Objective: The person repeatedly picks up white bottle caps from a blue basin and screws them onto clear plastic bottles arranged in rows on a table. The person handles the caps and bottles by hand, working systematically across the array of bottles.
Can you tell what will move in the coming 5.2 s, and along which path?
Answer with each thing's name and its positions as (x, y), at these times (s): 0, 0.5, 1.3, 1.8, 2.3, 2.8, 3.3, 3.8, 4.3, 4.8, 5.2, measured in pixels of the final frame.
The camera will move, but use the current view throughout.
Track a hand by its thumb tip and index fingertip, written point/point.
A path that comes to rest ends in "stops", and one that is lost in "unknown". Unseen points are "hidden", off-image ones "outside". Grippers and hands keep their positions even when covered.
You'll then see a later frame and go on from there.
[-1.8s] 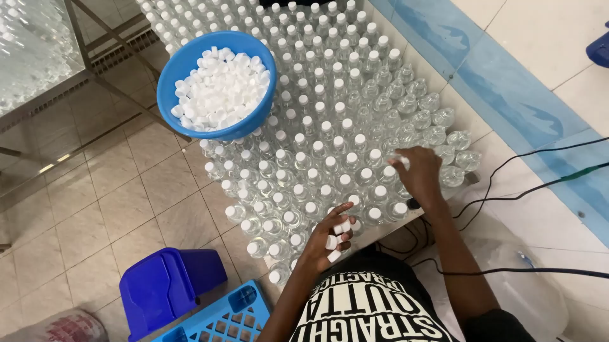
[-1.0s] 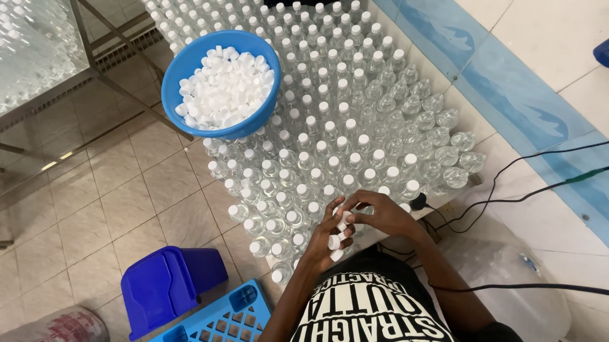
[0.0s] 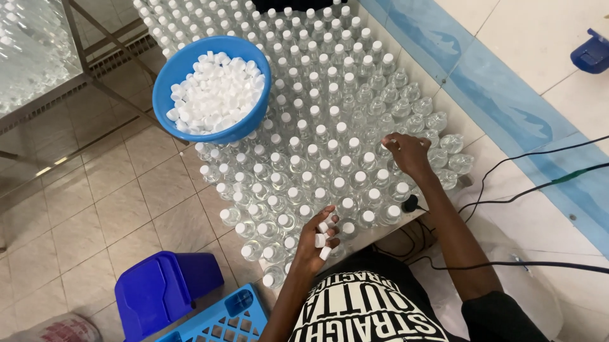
white bottle cap: hidden hidden hidden (338, 223) (350, 199) (362, 176) (371, 131) stops
handful of white bottle caps: (324, 237) (326, 237) (326, 240) (328, 245) (334, 244) (338, 238) (339, 230) (353, 225) (323, 216) (325, 229) (329, 225)
left hand: (328, 212)/(333, 208) (331, 213)/(336, 209) (331, 216)/(334, 209) (336, 227)/(344, 209) (344, 219)/(355, 212) (345, 213)/(356, 207) (336, 206)/(343, 200) (346, 204)/(354, 196) (319, 201)/(327, 192) (324, 212)/(332, 206) (326, 204)/(338, 204)
right hand: (387, 141)/(387, 141) (385, 143)/(383, 142) (385, 142)/(383, 143) (341, 220)/(334, 213) (342, 229)/(338, 220) (361, 181)/(364, 171) (369, 131)/(372, 127) (366, 130)/(367, 131) (367, 130)/(366, 130) (367, 130)/(368, 128) (364, 131)/(373, 126)

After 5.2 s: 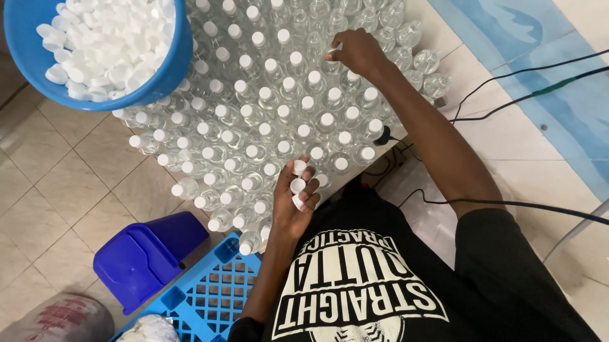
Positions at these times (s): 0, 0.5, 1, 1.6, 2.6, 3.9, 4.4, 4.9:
white bottle cap: hidden (325, 139) (333, 49) (314, 28) stops
white bottle cap: hidden hidden hidden hidden hidden (371, 122) (425, 104) (430, 99)
handful of white bottle caps: (298, 185) (323, 167) (322, 161) (314, 165) (322, 152) hidden hidden hidden
left hand: (291, 162)/(305, 160) (314, 140)/(324, 143) (300, 136)/(318, 139) (295, 145)/(307, 144) (313, 133)/(313, 127) (357, 122)/(346, 110) (359, 132)/(358, 113) (351, 133)/(352, 115)
right hand: (323, 57)/(334, 49) (331, 145)/(317, 126) (329, 65)/(323, 46) (305, 33)/(306, 32) (311, 34)/(308, 34) (370, 124)/(366, 112) (419, 105)/(425, 98) (429, 97)/(430, 93)

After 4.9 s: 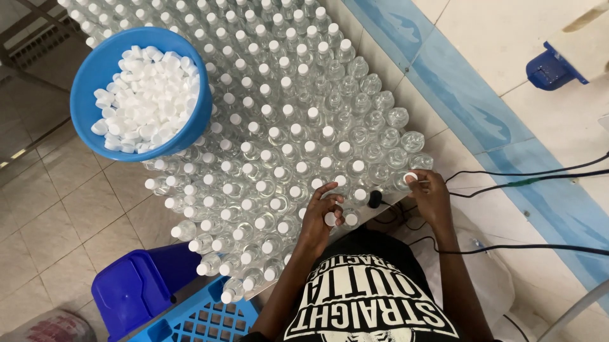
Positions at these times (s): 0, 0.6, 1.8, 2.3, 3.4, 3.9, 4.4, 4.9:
white bottle cap: (330, 219) (328, 217) (331, 213) (343, 205) (390, 170) (384, 170) stops
left hand: (332, 202)/(336, 185) (331, 199)/(335, 184) (333, 196)/(339, 183) (343, 202)/(342, 177) (234, 213)/(205, 204) (236, 299)/(249, 278) (237, 340)/outside outside
right hand: (409, 177)/(411, 172) (410, 179)/(408, 173) (405, 177)/(403, 173) (402, 177)/(405, 171) (386, 175)/(387, 161) (381, 168)/(381, 167) stops

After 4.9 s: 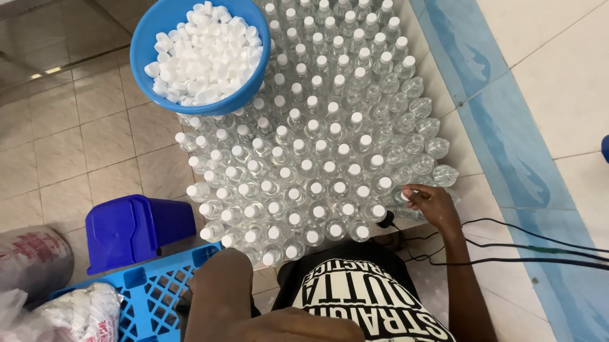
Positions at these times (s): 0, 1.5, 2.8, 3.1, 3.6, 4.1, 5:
white bottle cap: hidden (424, 201) (422, 198) (422, 197) (428, 203) (434, 209) (434, 209)
handful of white bottle caps: hidden hidden (193, 48) (190, 47) (280, 116) (328, 175) (331, 181)
left hand: (242, 320)/(245, 337) (231, 76)/(207, 39) (206, 54)/(199, 45) (189, 38)/(181, 32) (275, 107)/(277, 103) (332, 172)/(325, 168) (337, 175)/(333, 173)
right hand: (406, 193)/(404, 188) (421, 201)/(426, 192) (418, 195)/(423, 192) (417, 195)/(422, 193) (391, 181)/(393, 167) (341, 187)/(343, 175) (347, 195)/(342, 174)

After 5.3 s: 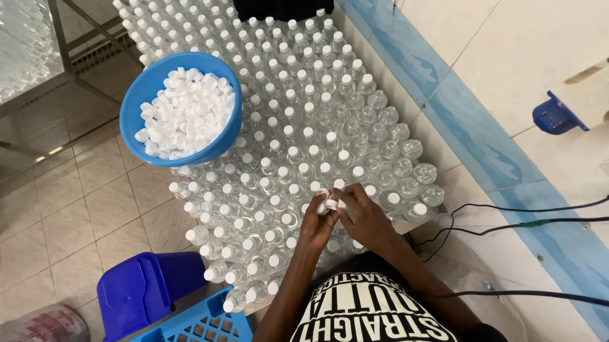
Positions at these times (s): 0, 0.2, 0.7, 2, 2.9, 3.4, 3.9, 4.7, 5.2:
white bottle cap: (341, 203) (351, 201) (445, 192) stops
white bottle cap: hidden hidden hidden hidden hidden (356, 213) (432, 183) (435, 169) (433, 167)
handful of white bottle caps: (325, 201) (327, 202) (319, 211) (330, 214) (352, 218) (355, 230) (346, 225) stops
left hand: (327, 195)/(325, 194) (327, 194)/(326, 193) (315, 204)/(314, 202) (329, 207)/(330, 202) (348, 210)/(357, 207) (352, 215)/(365, 213) (342, 215)/(350, 213) stops
right hand: (342, 209)/(330, 191) (349, 205)/(343, 188) (438, 189)/(446, 184) (441, 191)/(436, 187) (398, 193)/(401, 178) (356, 220)/(351, 204) (425, 182)/(432, 171) (427, 170)/(436, 162) (430, 165)/(432, 164)

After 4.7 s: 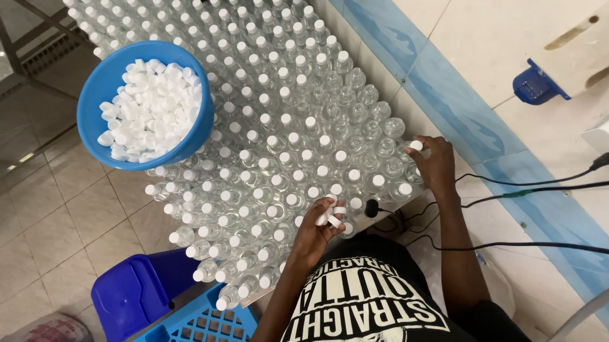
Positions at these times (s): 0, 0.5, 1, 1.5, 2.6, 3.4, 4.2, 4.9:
white bottle cap: hidden hidden hidden hidden (377, 159) (396, 160) (399, 163) (400, 163)
right hand: (408, 148)/(416, 139) (411, 143)/(413, 141) (412, 144)/(410, 140) (399, 146)/(406, 135) (373, 167)/(371, 150) (396, 164)/(393, 154) (395, 162)/(392, 156) (400, 165)/(393, 157)

